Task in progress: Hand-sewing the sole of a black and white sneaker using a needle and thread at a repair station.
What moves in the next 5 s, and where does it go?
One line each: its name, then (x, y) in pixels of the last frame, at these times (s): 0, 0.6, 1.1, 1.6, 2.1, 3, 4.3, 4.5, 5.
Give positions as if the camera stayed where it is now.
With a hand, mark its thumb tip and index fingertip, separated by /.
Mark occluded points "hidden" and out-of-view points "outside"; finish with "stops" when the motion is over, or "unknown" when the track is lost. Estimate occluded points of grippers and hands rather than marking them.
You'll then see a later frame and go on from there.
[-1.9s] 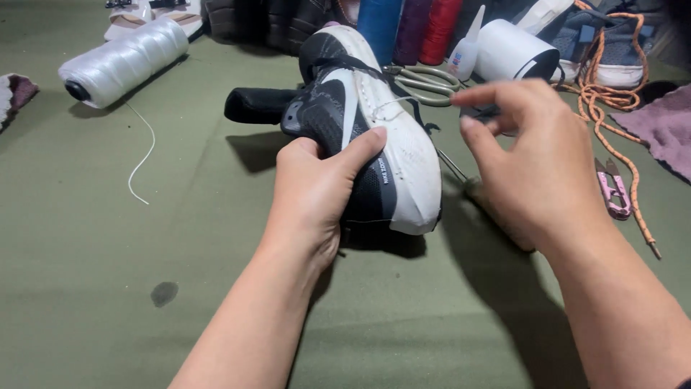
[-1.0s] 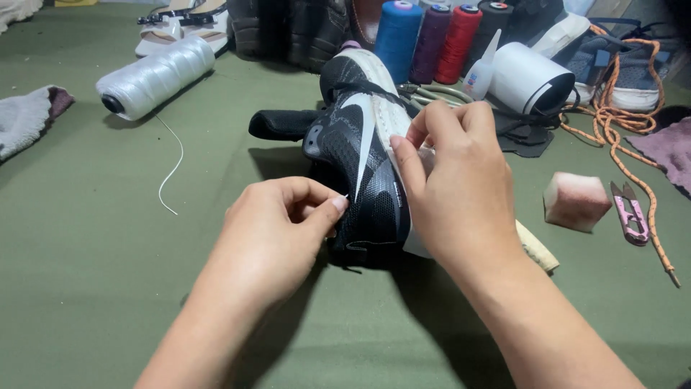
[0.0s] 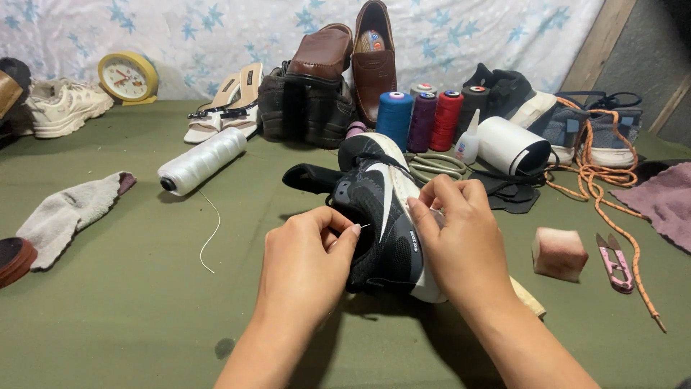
black and white sneaker: (383, 211) (390, 211) (364, 217) (363, 218) (358, 215) (359, 217) (361, 215) (365, 214) (381, 199)
white stitching thread: (364, 226) (360, 228) (340, 253) (392, 230) (388, 225) (385, 226) (401, 230) (399, 227) (416, 223)
left hand: (353, 231)/(356, 244) (340, 237)/(350, 253) (332, 237)/(334, 238) (384, 230)/(393, 226) (377, 237)/(383, 230) (382, 236)/(390, 232) (368, 241)/(377, 233) (363, 250)/(374, 242) (404, 217)/(386, 239)
right hand: (412, 204)/(419, 210) (423, 202)/(429, 208) (395, 215)/(401, 221) (384, 227)/(393, 240) (381, 233)/(390, 248) (385, 234)/(392, 249) (410, 240)/(415, 247) (409, 237)/(411, 245) (424, 229)/(427, 241)

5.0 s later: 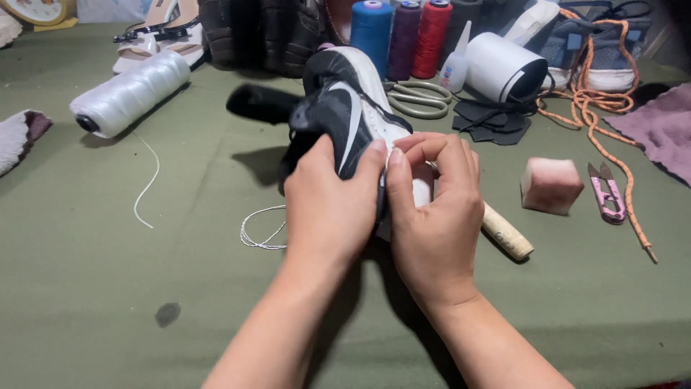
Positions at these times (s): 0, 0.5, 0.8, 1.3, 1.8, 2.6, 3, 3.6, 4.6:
black and white sneaker: (348, 121) (359, 125) (358, 126) (364, 126) (362, 123) (362, 120) (363, 121) (361, 126) (354, 120)
wooden-handled stitching awl: (501, 229) (501, 229) (501, 229) (482, 170) (450, 175) (447, 171) (449, 164) (439, 150) (437, 138)
white stitching thread: (391, 149) (391, 142) (376, 176) stops
left hand: (377, 144)/(356, 173) (353, 130)/(350, 129) (353, 130)/(349, 137) (354, 143)/(325, 150) (350, 151)/(334, 150) (352, 154)/(339, 150) (354, 155)/(333, 152) (352, 158)/(329, 152) (340, 150)/(338, 139)
right hand: (401, 156)/(404, 171) (418, 148)/(422, 163) (452, 178)/(471, 178) (462, 164)/(462, 149) (429, 182)/(423, 154) (429, 182)/(420, 151) (427, 179)/(422, 147) (419, 162)/(418, 136) (409, 128)/(408, 139)

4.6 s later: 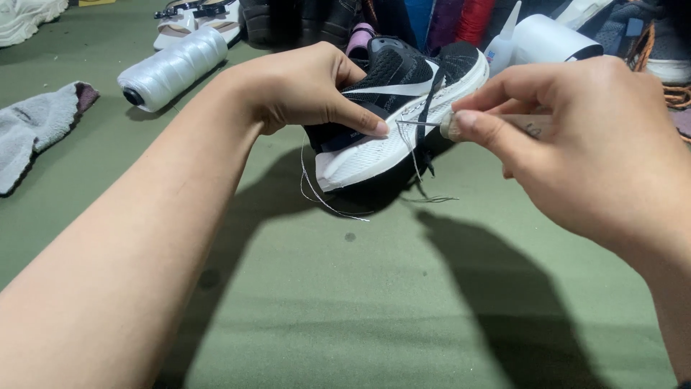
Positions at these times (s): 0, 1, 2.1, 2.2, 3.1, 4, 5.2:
black and white sneaker: (402, 106) (398, 108) (397, 106) (397, 107) (400, 108) (405, 111) (417, 125)
wooden-handled stitching awl: (499, 126) (445, 131) (432, 139) (466, 140) (439, 145) (460, 145) (453, 174)
left hand: (386, 136)/(383, 125) (388, 139)/(328, 89) (387, 137)/(327, 75) (388, 139)/(330, 78) (393, 142)/(337, 87) (397, 144)/(342, 87) (421, 166)/(361, 108)
right hand: (462, 116)/(458, 128) (454, 132)/(491, 138) (454, 164)/(460, 149) (436, 153)/(436, 137) (450, 168)/(440, 133) (438, 155)/(430, 147) (448, 188)/(441, 165)

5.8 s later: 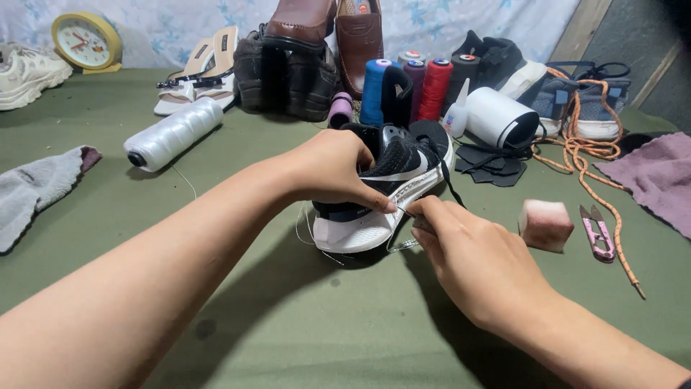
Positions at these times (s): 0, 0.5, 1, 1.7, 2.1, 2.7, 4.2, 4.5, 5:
black and white sneaker: (389, 178) (390, 175) (389, 177) (390, 179) (388, 177) (387, 166) (372, 142) (382, 114) (388, 129)
wooden-handled stitching awl: (419, 221) (417, 219) (417, 221) (421, 224) (421, 229) (419, 230) (416, 247) (404, 219) (407, 237)
white stitching thread: (397, 244) (397, 244) (397, 244) (397, 244) (397, 244) (397, 244) (307, 194) (312, 149) (310, 167)
left hand: (393, 212)/(341, 169) (396, 211)/(356, 186) (396, 210)/(342, 170) (398, 214)/(344, 170) (392, 224)/(339, 177) (384, 226)/(336, 206) (333, 222)/(354, 234) (341, 182)/(357, 192) (335, 223)/(346, 213)
right hand: (418, 234)/(412, 218) (418, 235)/(413, 219) (417, 235)/(412, 217) (418, 239)/(415, 222) (417, 243)/(415, 225) (412, 244)/(411, 219) (405, 249)/(401, 210) (392, 226)/(393, 168) (386, 239)/(410, 161)

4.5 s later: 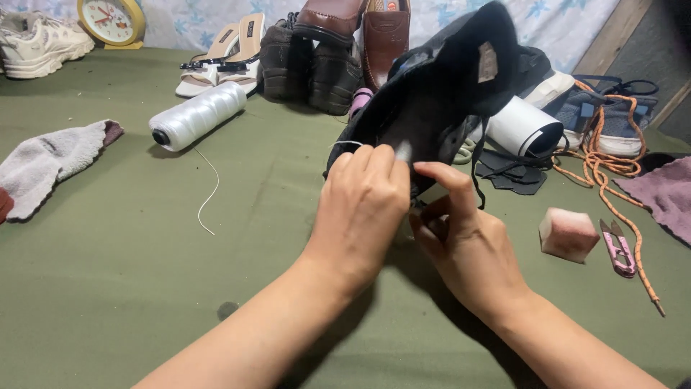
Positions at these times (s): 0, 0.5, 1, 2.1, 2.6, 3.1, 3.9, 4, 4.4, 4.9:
black and white sneaker: (421, 113) (424, 130) (408, 137) (439, 140) (450, 143) (437, 173) stops
wooden-handled stitching awl: (432, 221) (436, 240) (423, 211) (434, 246) (439, 246) (436, 235) (431, 236) (431, 235) (433, 236) (438, 239)
white stitching thread: (345, 143) (340, 162) (399, 211) (334, 175) (337, 171) (412, 237) (408, 237) (408, 235) (409, 236) (418, 239)
left hand: (371, 179)/(388, 191) (358, 220)/(374, 210) (388, 207)/(361, 177) (354, 227)/(380, 230) (362, 223)/(383, 222) (404, 217)/(399, 184) (407, 215)/(394, 183) stops
right hand: (418, 227)/(426, 169) (413, 240)/(446, 163) (414, 215)/(415, 211) (434, 237)/(412, 230) (442, 243)/(415, 230) (438, 230)/(416, 220) (438, 242)/(420, 221) (438, 241)/(418, 219) (441, 235)/(421, 219) (446, 238)/(418, 220)

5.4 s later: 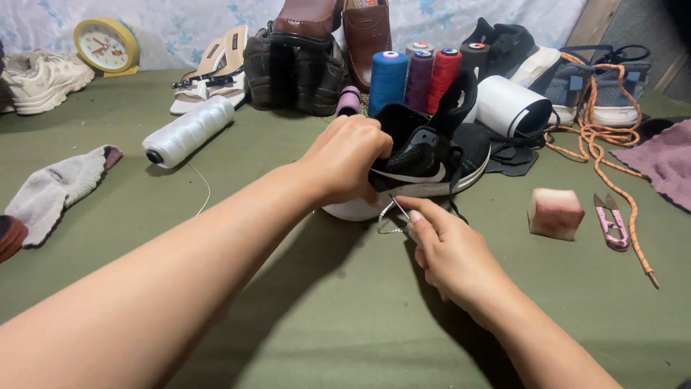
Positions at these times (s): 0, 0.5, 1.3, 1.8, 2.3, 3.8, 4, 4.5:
black and white sneaker: (416, 162) (413, 168) (408, 151) (401, 158) (394, 161) (401, 160) (400, 159) (398, 153)
wooden-handled stitching awl: (410, 220) (407, 219) (420, 222) (439, 230) (430, 227) (431, 219) (428, 221) (425, 222)
left hand: (372, 199)/(375, 166) (372, 212)/(368, 164) (377, 194)/(373, 166) (379, 200)/(355, 166) (377, 168)/(350, 172) (371, 162)/(362, 162) (372, 163)/(358, 162) (368, 161)/(351, 163)
right hand: (422, 219)/(397, 207) (411, 213)/(389, 201) (432, 232)/(412, 212) (435, 231)/(430, 224) (425, 226)/(417, 223) (427, 218)/(417, 220) (423, 219)/(416, 223) (427, 223)/(418, 230)

